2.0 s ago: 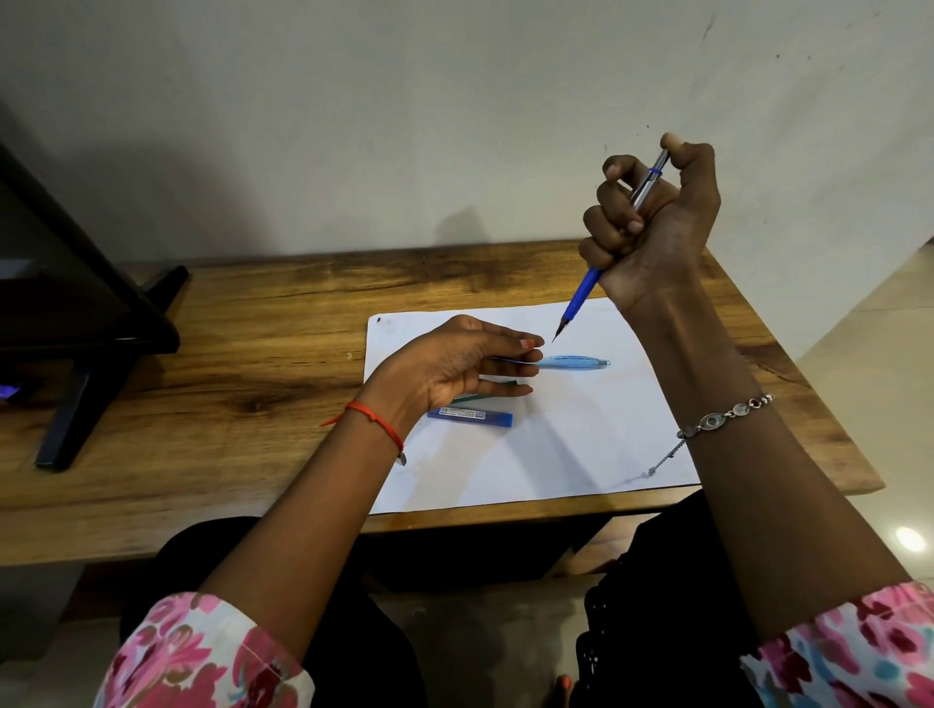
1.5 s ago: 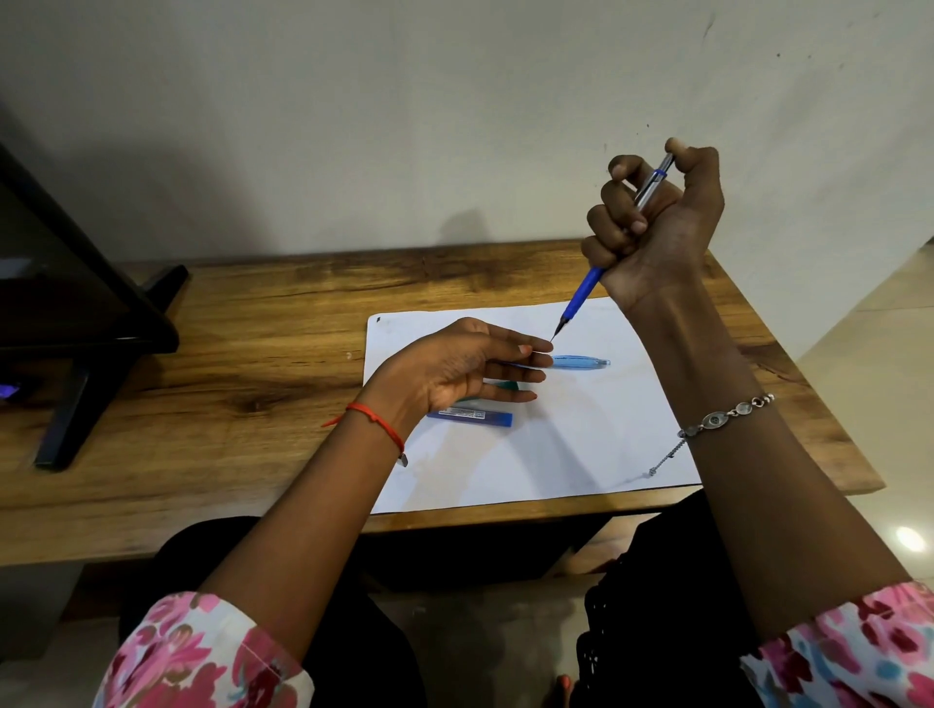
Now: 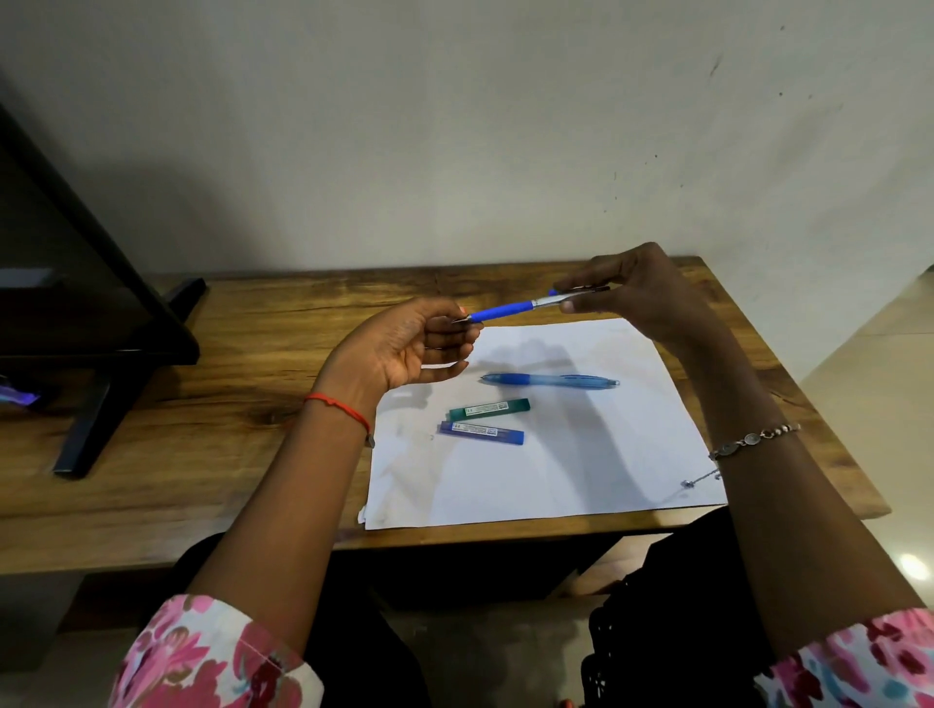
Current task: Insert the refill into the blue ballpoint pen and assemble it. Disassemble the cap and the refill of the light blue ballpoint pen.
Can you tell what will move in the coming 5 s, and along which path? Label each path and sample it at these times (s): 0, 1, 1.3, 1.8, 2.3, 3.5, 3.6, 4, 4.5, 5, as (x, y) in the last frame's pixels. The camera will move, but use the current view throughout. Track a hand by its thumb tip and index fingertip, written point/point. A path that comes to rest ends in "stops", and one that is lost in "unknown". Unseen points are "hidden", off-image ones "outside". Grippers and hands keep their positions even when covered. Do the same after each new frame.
blue and silver pen: (528, 305) (509, 345) (540, 345) stops
light blue pen: (547, 380) (547, 380) (547, 380) (548, 382) (538, 329) (535, 300) (535, 299) (539, 311) (533, 312) (529, 315)
small translucent blue pen cap: (611, 384) (611, 384) (611, 384) (610, 388) (588, 288) (570, 253) (572, 253) hidden hidden hidden
left hand: (467, 322)/(485, 331) (432, 351)/(443, 368) (448, 355)/(450, 368) (495, 367)/(496, 366) (536, 335)/(529, 313) (531, 304)/(540, 333) (531, 305)/(540, 332) (532, 317)/(540, 347) (528, 316)/(534, 347) (521, 319)/(529, 349)
right hand: (562, 307)/(553, 280) (549, 350)/(550, 331) (549, 345)/(549, 325) (576, 398)/(569, 380) (549, 308)/(543, 303) (572, 233)/(556, 252) (573, 232)/(556, 252) (616, 231)/(599, 249) (572, 260)/(565, 268) (580, 297)/(579, 308)

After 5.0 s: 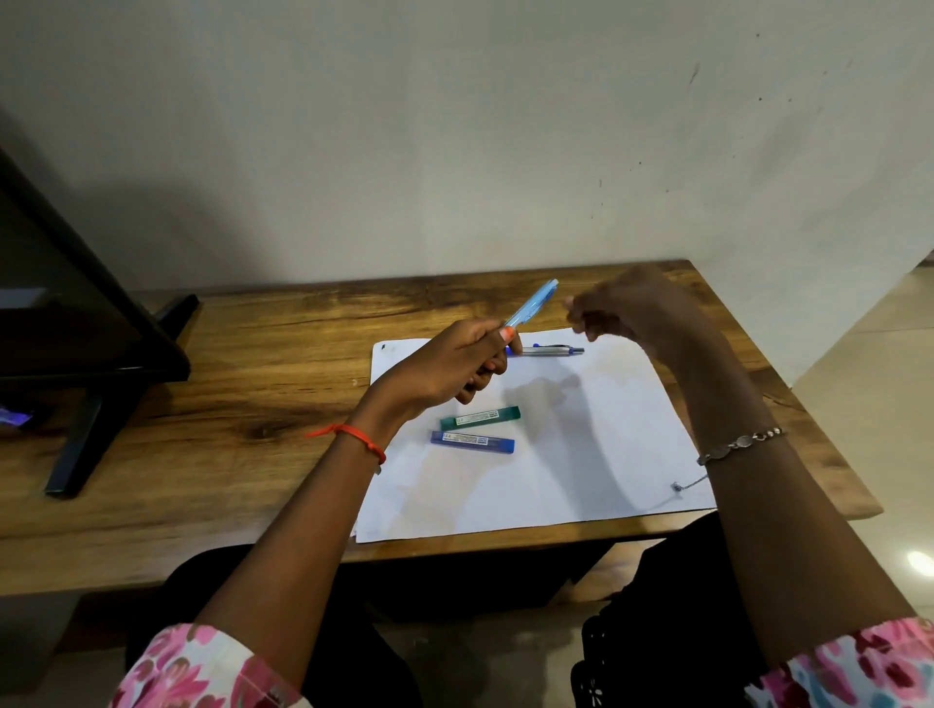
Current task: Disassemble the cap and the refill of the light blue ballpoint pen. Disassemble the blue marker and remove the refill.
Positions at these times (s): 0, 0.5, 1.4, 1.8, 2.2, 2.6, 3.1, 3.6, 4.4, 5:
light blue pen: (511, 326) (510, 337) (507, 382) (509, 398) stops
blue refill case with white label: (473, 441) (473, 441) (473, 441) (473, 441) (473, 441) (473, 439) (470, 403) (497, 351) (510, 356) (498, 367)
small blue refill case cap: (508, 445) (508, 445) (508, 445) (508, 445) (508, 445) (507, 445) (505, 393) (510, 311) (524, 313) hidden
left hand: (509, 327)/(518, 357) (513, 341)/(519, 368) (508, 379)/(525, 358) (510, 378)/(519, 347) (469, 328)/(480, 321) (471, 366)/(480, 361) (480, 362)/(494, 365) (495, 348)/(524, 354) (504, 352)/(532, 363) (499, 358)/(518, 365)
right hand: (568, 304)/(568, 314) (581, 381)/(581, 375) (603, 379)/(592, 367) (594, 373)/(589, 361) (536, 382)/(529, 376) (503, 451)/(501, 433) (511, 397)/(501, 389) (517, 311)/(502, 305) (517, 302)/(512, 323) (530, 334)/(517, 339)

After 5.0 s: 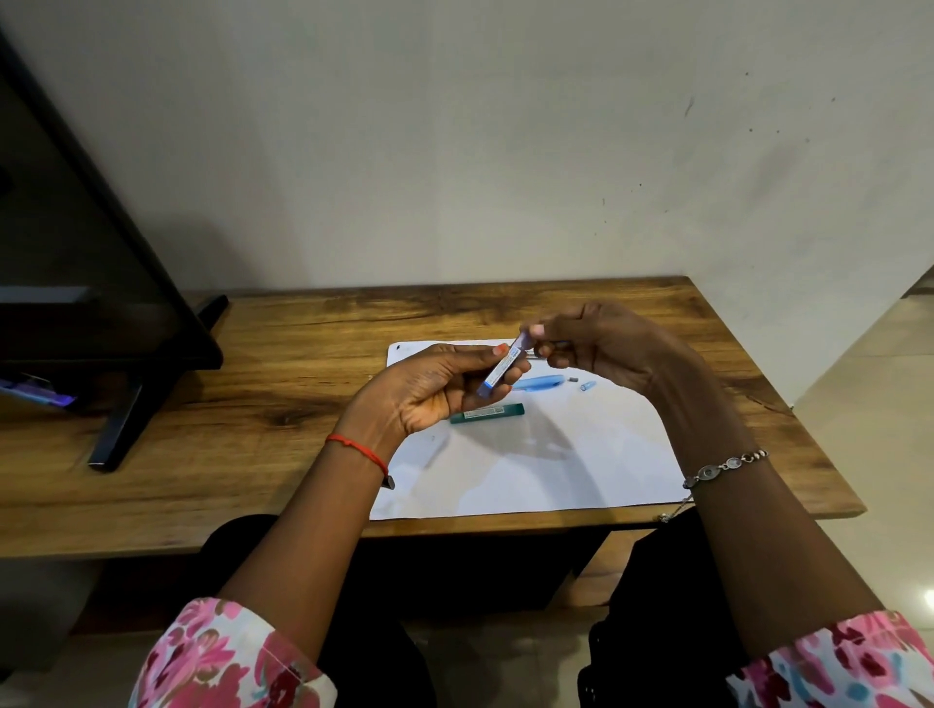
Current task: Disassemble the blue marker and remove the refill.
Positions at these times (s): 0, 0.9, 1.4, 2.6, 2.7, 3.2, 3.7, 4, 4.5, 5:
small blue refill case cap: hidden hidden hidden hidden hidden (563, 357) (558, 364) (555, 367) (550, 373) (541, 380)
right hand: (534, 335)/(522, 338) (530, 377)/(514, 377) (536, 364)/(523, 367) (530, 372)/(516, 373) (530, 369)/(517, 370) (526, 344)/(522, 350) (549, 294)/(547, 313) (540, 300)/(536, 319) (522, 364)/(516, 370) (523, 374)/(515, 374)

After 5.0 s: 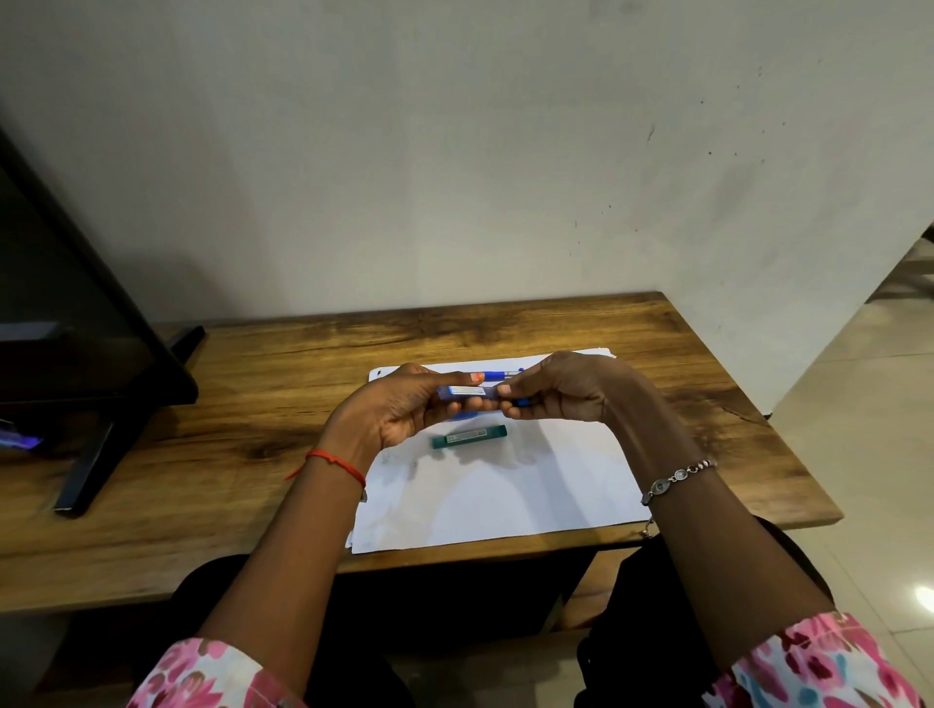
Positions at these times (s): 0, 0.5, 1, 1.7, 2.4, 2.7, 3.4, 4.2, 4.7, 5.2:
small blue refill case cap: (521, 401) (528, 398) hidden hidden hidden hidden (525, 301) (496, 347) (497, 355) (496, 361)
left hand: (482, 379)/(488, 385) (482, 382)/(491, 393) (482, 376)/(501, 375) (484, 375)/(503, 371) (469, 363)/(490, 357) (482, 362)/(505, 356) (483, 361)/(501, 352) (484, 367)/(505, 362) (485, 370)/(504, 367) (484, 371)/(500, 369)
right hand: (502, 396)/(495, 397) (506, 391)/(496, 394) (498, 339)/(509, 354) (506, 322)/(508, 329) (546, 276)/(546, 297) (517, 299)/(522, 313) (530, 307)/(515, 293) (497, 349)/(489, 328) (499, 354)/(488, 340) (498, 359)/(489, 349)

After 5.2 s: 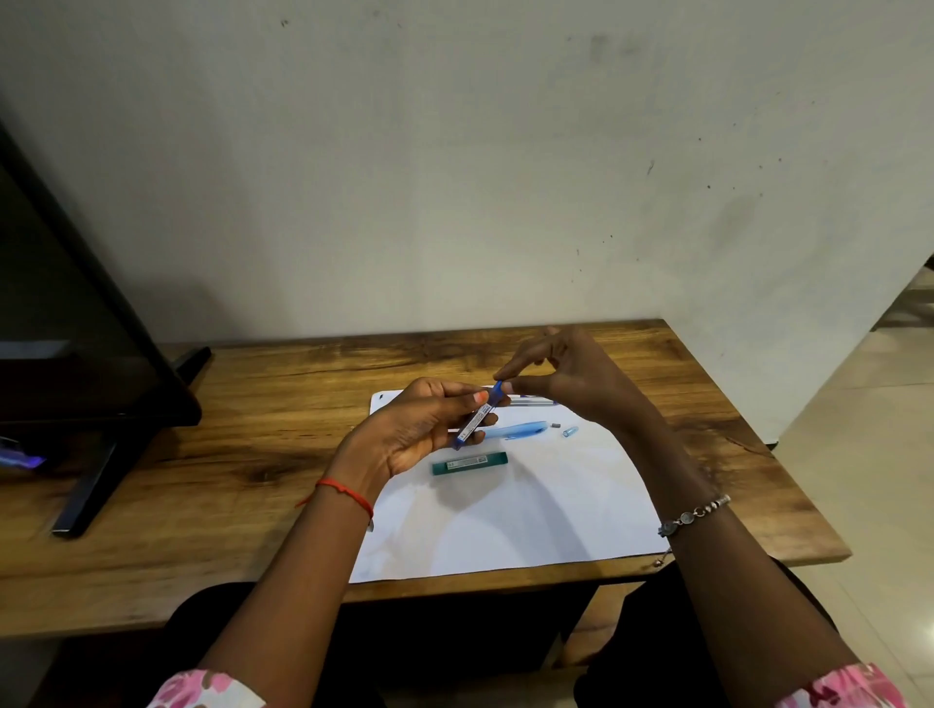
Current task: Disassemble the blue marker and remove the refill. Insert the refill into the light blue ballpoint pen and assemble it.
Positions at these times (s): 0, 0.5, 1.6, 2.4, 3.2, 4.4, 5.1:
light blue pen: (495, 432) (495, 432) (501, 433) (490, 379) (491, 383) stops
tiny dark eraser plug: (555, 425) (555, 425) (555, 425) (555, 425) (555, 425) (555, 427) (522, 328)
blue refill case with white label: (476, 418) (486, 483) (490, 491) stops
small blue refill case cap: (498, 388) (514, 465) (522, 480) stops
thin dark lead refill: hidden hidden (527, 380) (529, 322) (530, 325) hidden hidden
left hand: (485, 398)/(501, 396) (468, 396)/(475, 388) (500, 434)/(495, 421) (488, 383)/(488, 374) (491, 388)/(490, 379) stops
right hand: (500, 387)/(490, 376) (523, 464)/(512, 456) (546, 355)/(541, 361) (546, 308)/(548, 287) (549, 307)/(551, 288) (555, 428)/(558, 404) (530, 330)/(523, 315)

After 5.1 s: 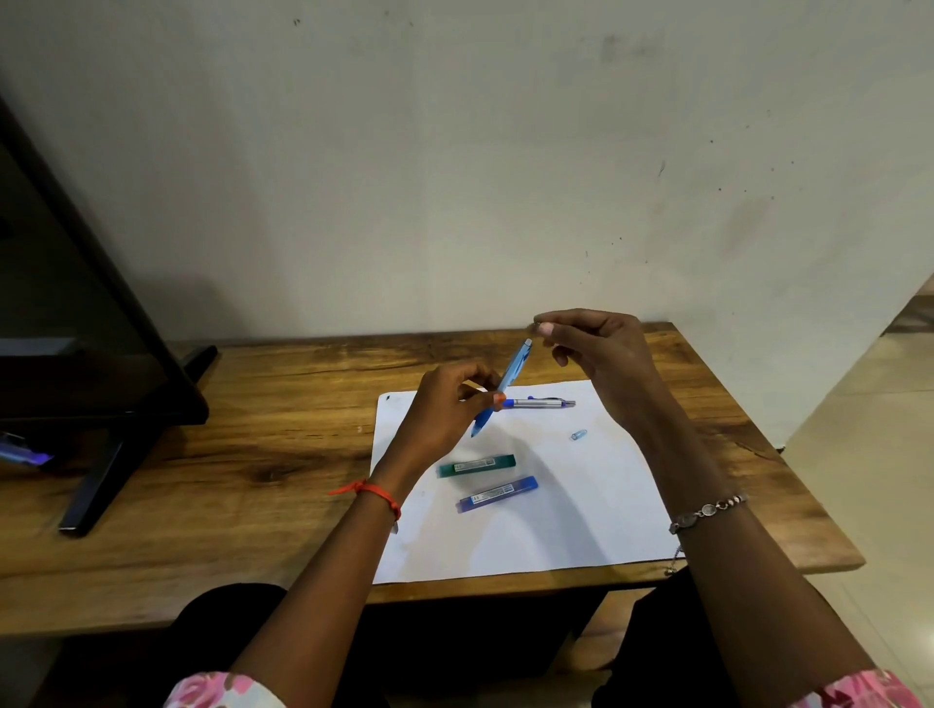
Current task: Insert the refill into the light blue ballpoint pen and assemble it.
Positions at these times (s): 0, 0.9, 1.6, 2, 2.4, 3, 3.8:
small translucent blue pen cap: (578, 435) (578, 435) (578, 435) (578, 435) (567, 398) (547, 335) (534, 343)
right hand: (540, 332)/(533, 316) (537, 339)/(527, 323) (537, 345)/(527, 326) (543, 346)/(531, 337) (571, 446)/(569, 429) (554, 340)/(544, 327) (537, 342)/(528, 327)

